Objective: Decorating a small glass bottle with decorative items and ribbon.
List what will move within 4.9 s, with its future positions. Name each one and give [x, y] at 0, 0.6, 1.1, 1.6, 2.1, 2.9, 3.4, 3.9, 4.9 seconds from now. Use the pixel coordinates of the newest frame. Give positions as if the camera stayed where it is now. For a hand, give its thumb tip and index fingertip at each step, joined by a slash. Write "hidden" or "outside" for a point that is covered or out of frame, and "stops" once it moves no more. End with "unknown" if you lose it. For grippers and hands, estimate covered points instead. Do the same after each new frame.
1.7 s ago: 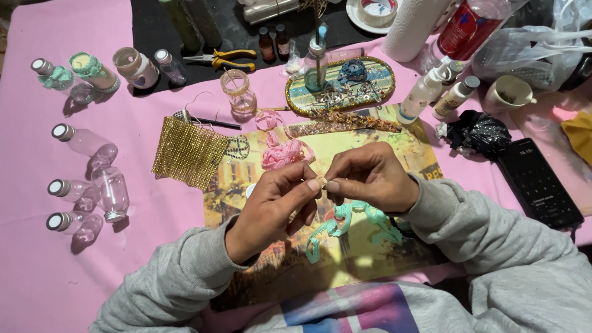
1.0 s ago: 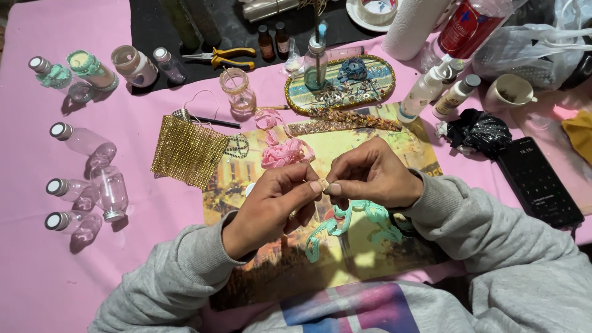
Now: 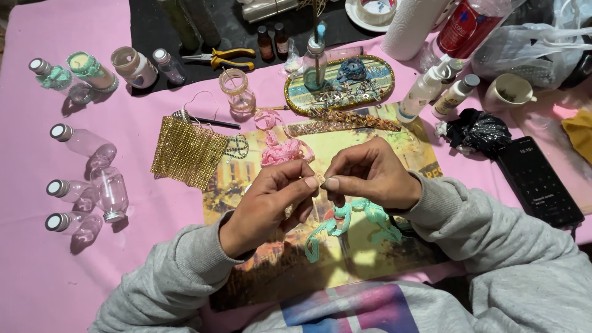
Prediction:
right hand: [332, 185]/[330, 188] [332, 184]/[328, 187] [332, 184]/[327, 187] [333, 185]/[328, 187] [334, 184]/[328, 187] [334, 179]/[326, 176] [334, 181]/[326, 179] stops

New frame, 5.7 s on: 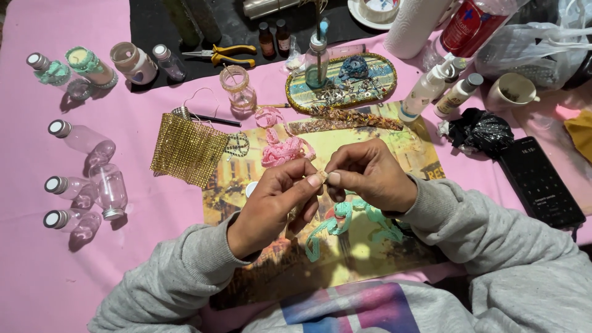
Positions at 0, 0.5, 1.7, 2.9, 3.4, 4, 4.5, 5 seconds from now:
gold glitter ribbon strip: [323, 176] [325, 178] [323, 184] [323, 157] [326, 181] [324, 157] [323, 153] [338, 148]
clear glass bottle with silver cap and gold trim: [253, 191] [253, 191] [253, 191] [253, 191] [253, 191] [253, 191] [265, 207] [295, 174]
left hand: [315, 177]/[315, 193] [318, 181]/[323, 195] [322, 195]/[315, 174] [290, 189]/[292, 185] [303, 172]/[296, 160] [280, 158]/[267, 119] [277, 215]/[247, 175] [309, 201]/[308, 168]
right hand: [333, 178]/[329, 179] [337, 178]/[334, 181] [335, 180]/[325, 185] [339, 137]/[354, 146] [337, 145]/[328, 135] [341, 166]/[331, 157] [337, 162]/[329, 155] [358, 158]/[347, 147]

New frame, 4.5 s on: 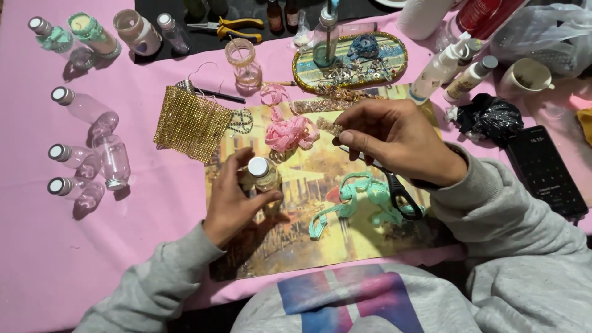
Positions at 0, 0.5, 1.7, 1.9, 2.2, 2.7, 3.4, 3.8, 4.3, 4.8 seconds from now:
gold glitter ribbon strip: [329, 128] [348, 122] [370, 115] [368, 115] [365, 119] [365, 120] [363, 134] [361, 132] [346, 126] [337, 168]
clear glass bottle with silver cap and gold trim: [265, 183] [299, 149] [332, 168] [332, 165] [329, 166] [328, 165] [336, 170] [319, 169] [319, 165] [326, 171]
left hand: [278, 192]/[248, 148] [313, 178]/[313, 144] [324, 172]/[344, 159] [323, 174]/[340, 150] [312, 171]/[342, 144] [321, 171]/[338, 135] [315, 160]/[346, 139] [325, 172]/[333, 140] [323, 185]/[327, 132] [323, 187]/[338, 137]
right hand: [345, 139]/[336, 130] [369, 134]/[357, 122] [387, 122]/[384, 119] [387, 122]/[384, 119] [384, 126]/[382, 124] [384, 129]/[382, 126] [361, 157]/[360, 132] [350, 150]/[355, 132] [358, 136]/[359, 134] [354, 169]/[354, 164]

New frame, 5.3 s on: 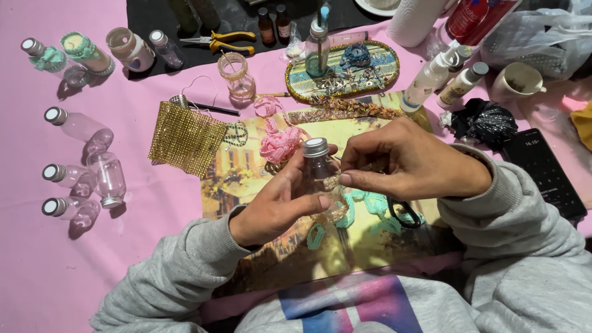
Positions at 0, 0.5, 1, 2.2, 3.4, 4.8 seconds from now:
gold glitter ribbon strip: [333, 181] [333, 186] [332, 184] [338, 185] [336, 187] [337, 198]
right hand: [347, 186]/[349, 174] [348, 189]/[353, 179] [347, 187]/[349, 176] [356, 187]/[360, 171] [353, 186]/[371, 172] [354, 194]/[365, 178]

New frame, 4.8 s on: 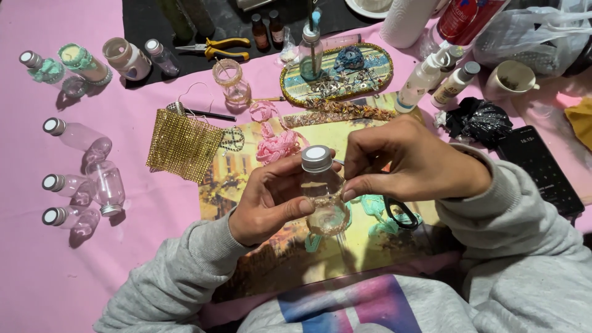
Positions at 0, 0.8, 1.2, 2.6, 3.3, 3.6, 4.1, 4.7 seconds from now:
gold glitter ribbon strip: [331, 198] [337, 180] [332, 184] [324, 170] [317, 159] [329, 162] [326, 174] [331, 179]
clear glass bottle with silver cap and gold trim: [324, 191] [330, 180] [327, 174] [322, 169] [318, 150] [315, 155] [315, 165] [313, 172]
left hand: [312, 205]/[325, 157] [315, 195]/[329, 138] [309, 191]/[302, 138] [301, 173]/[299, 161] [308, 166]/[303, 146] [319, 174]/[305, 127] [310, 180]/[315, 147] [309, 186]/[317, 150]
right hand: [348, 194]/[358, 178] [344, 186]/[308, 120] [347, 186]/[310, 120] [340, 174]/[322, 147] [324, 163]/[320, 137] [320, 168]/[320, 130] [336, 178]/[338, 147] [350, 185]/[353, 188]

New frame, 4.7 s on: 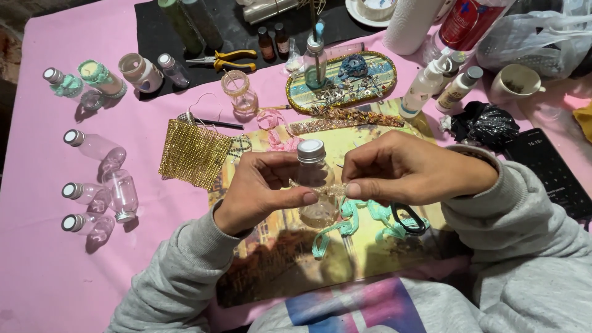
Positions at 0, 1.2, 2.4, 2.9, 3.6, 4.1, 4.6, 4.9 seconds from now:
gold glitter ribbon strip: [332, 191] [324, 180] [318, 166] [319, 171] [316, 173] [316, 182] [318, 181] [320, 180]
clear glass bottle with silver cap and gold trim: [315, 184] [321, 182] [317, 165] [314, 163] [303, 169] [307, 171] [311, 174] [315, 174]
left hand: [312, 198]/[319, 163] [309, 182]/[324, 166] [300, 164]/[295, 137] [318, 187]/[301, 142] [315, 186]/[300, 146] [318, 192]/[304, 151] [317, 197]/[311, 157] [321, 199]/[319, 162]
right hand: [350, 196]/[354, 200] [338, 182]/[352, 180] [335, 169]/[319, 144] [332, 176]/[324, 134] [337, 188]/[336, 158] [335, 191]/[338, 185] [338, 189]/[347, 185] [337, 185]/[346, 181]

